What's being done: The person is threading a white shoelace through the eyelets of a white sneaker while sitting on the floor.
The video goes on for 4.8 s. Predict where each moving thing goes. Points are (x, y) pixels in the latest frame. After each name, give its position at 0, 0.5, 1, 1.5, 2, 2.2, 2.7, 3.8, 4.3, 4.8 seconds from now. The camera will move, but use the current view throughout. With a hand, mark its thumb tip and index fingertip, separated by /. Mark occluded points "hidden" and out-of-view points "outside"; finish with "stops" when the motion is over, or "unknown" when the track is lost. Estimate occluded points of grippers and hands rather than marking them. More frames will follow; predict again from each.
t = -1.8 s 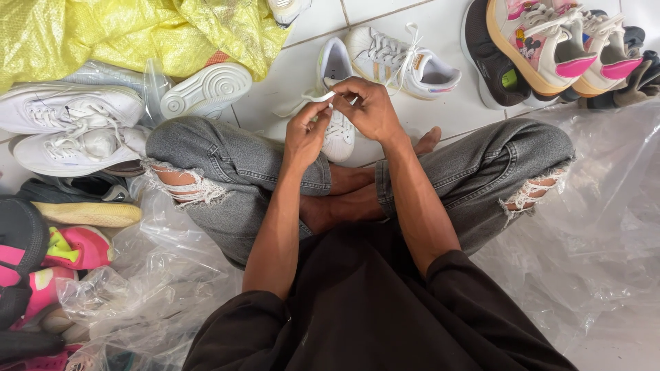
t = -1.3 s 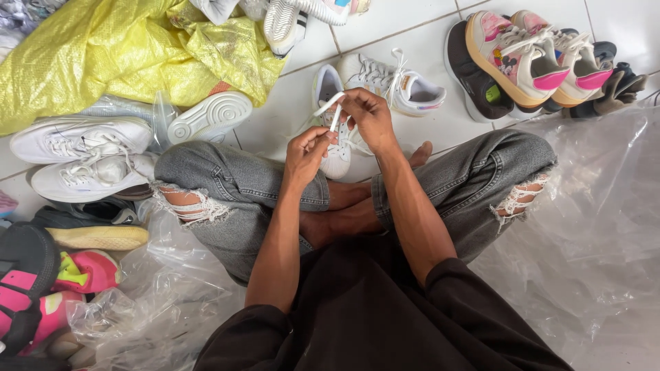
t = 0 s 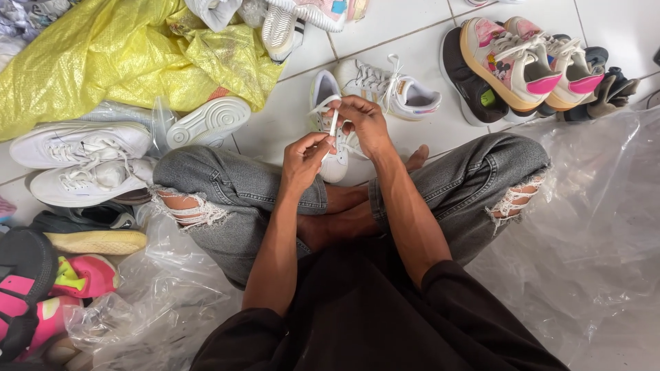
white shoelace: (334, 124) (323, 109) (320, 133) (311, 143) (327, 133) (327, 132) (325, 136) (325, 142) (331, 146) (334, 146)
left hand: (331, 141)/(335, 142) (302, 137)/(302, 134) (317, 140)/(321, 131) (299, 129)/(304, 122) (321, 140)/(327, 139) (318, 137)/(323, 136) (316, 133)/(318, 128) (318, 145)/(316, 145) (321, 146)/(319, 148) (329, 149)/(325, 150)
right hand: (334, 101)/(331, 104) (349, 95)/(342, 96) (314, 146)/(310, 143) (315, 155)/(310, 154) (327, 126)/(325, 119) (326, 120)/(325, 121) (325, 129)/(326, 127) (333, 121)/(322, 105) (335, 123)/(329, 105) (336, 124)/(328, 105)

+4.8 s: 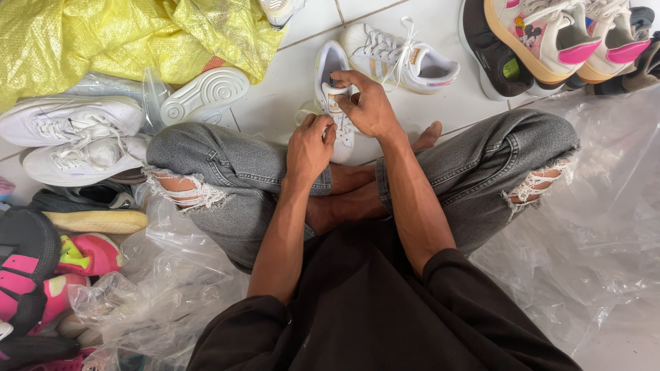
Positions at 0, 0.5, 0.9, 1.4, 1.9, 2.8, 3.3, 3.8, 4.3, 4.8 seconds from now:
left hand: (334, 125)/(330, 126) (333, 123)/(330, 116) (331, 123)/(332, 110) (330, 125)/(335, 108) (330, 125)/(335, 107) (321, 113)/(321, 99) (310, 109)/(313, 99) (309, 108)/(311, 99) (323, 113)/(327, 106) (319, 112)/(326, 106)
right hand: (342, 98)/(334, 76) (347, 101)/(337, 95) (350, 119)/(343, 112) (349, 118)/(349, 115) (345, 116)/(346, 115) (356, 96)/(354, 96) (362, 112)/(360, 109) (352, 110)/(353, 121) (366, 91)/(369, 107) (352, 118)/(360, 124)

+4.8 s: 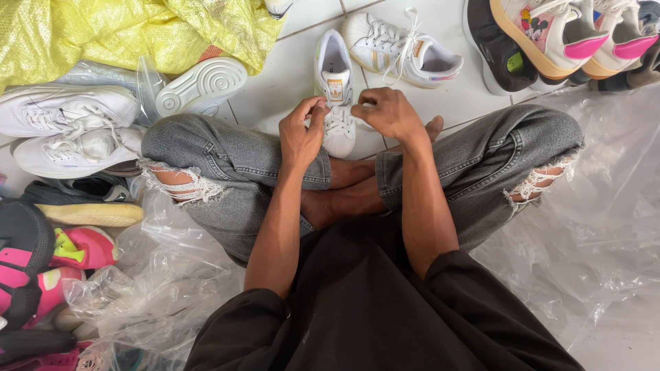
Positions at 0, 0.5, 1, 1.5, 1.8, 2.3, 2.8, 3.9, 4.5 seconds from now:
white shoelace: (337, 111) (338, 111) (335, 111) (338, 113) (339, 113) (341, 111) (343, 112) (323, 107) (344, 123)
left hand: (320, 104)/(327, 98) (321, 109)/(326, 101) (323, 114)/(325, 110) (327, 99)/(319, 103) (327, 99)/(320, 102) (329, 99)/(320, 100) (337, 108)/(342, 100) (326, 111)/(333, 112) (344, 120)/(343, 138)
right hand: (353, 111)/(362, 117) (358, 94)/(358, 106) (345, 107)/(351, 112) (347, 115)/(349, 116) (353, 110)/(353, 110) (360, 101)/(362, 94) (352, 115)/(357, 125) (350, 109)/(342, 101) (349, 121)/(333, 108)

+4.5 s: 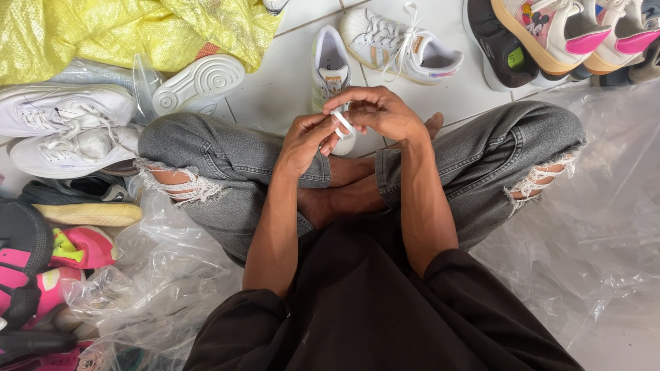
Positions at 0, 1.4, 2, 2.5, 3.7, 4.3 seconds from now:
white shoelace: (340, 121) (349, 102) (340, 111) (338, 111) (334, 108) (342, 114)
left hand: (341, 117)/(340, 135) (363, 146)/(374, 142) (334, 105)/(338, 101) (328, 114)/(321, 108) (329, 112)/(323, 105) (331, 110)/(318, 68)
right hand: (346, 118)/(329, 105) (361, 82)/(351, 86) (344, 108)/(337, 99) (348, 110)/(349, 107) (346, 110)/(346, 107) (344, 108)/(348, 112)

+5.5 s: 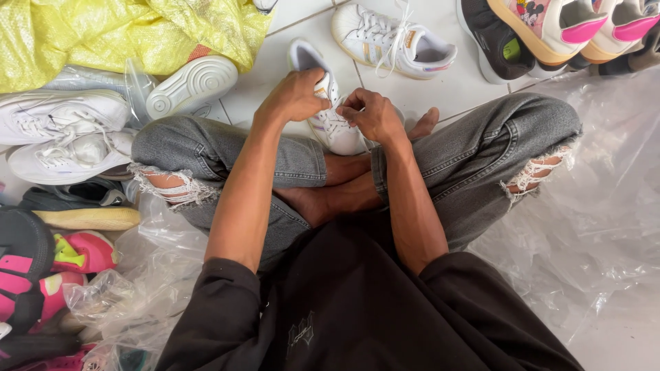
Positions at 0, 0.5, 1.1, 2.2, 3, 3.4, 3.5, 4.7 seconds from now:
white sneaker with gold tongue label: (326, 98) (324, 107) (324, 111) (321, 112) (323, 110) (328, 103) stops
left hand: (327, 105)/(321, 90) (326, 103)/(321, 103) (327, 112)/(324, 103) (329, 113)/(323, 102) (328, 112)/(323, 103) (321, 101)/(324, 88) (321, 108)/(320, 84) (299, 102)/(304, 106)
right hand: (340, 109)/(347, 115) (345, 113)/(344, 114) (349, 117)/(346, 114) (342, 125)/(338, 116) (336, 127)/(333, 129) (340, 109)/(339, 103) (341, 104)/(339, 99) (354, 117)/(354, 113)

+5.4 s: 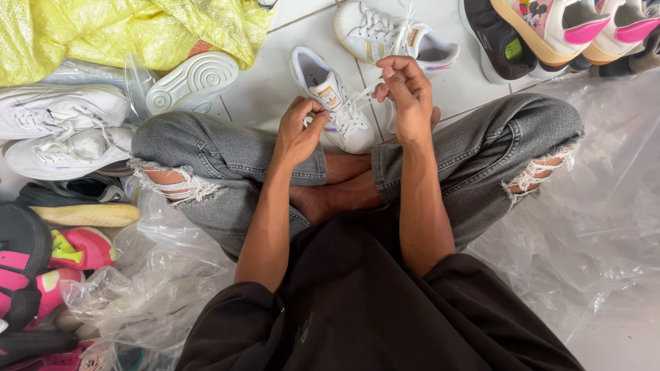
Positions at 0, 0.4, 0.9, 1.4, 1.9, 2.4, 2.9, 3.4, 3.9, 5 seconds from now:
left hand: (325, 115)/(322, 122) (308, 108)/(315, 115) (294, 99)/(294, 111) (303, 101)/(301, 115) (331, 109)/(326, 97) (338, 108)/(333, 112) (335, 117)/(325, 121) (322, 120)/(319, 124) (325, 116)/(325, 119) (315, 116)/(318, 123)
right hand: (387, 70)/(380, 67) (387, 64)/(361, 75) (367, 102)/(355, 74) (385, 85)/(369, 63) (365, 90)/(355, 75) (368, 96)/(350, 79) (370, 94)/(361, 76) (367, 90)/(359, 79) (358, 95)/(359, 74) (369, 97)/(356, 79)

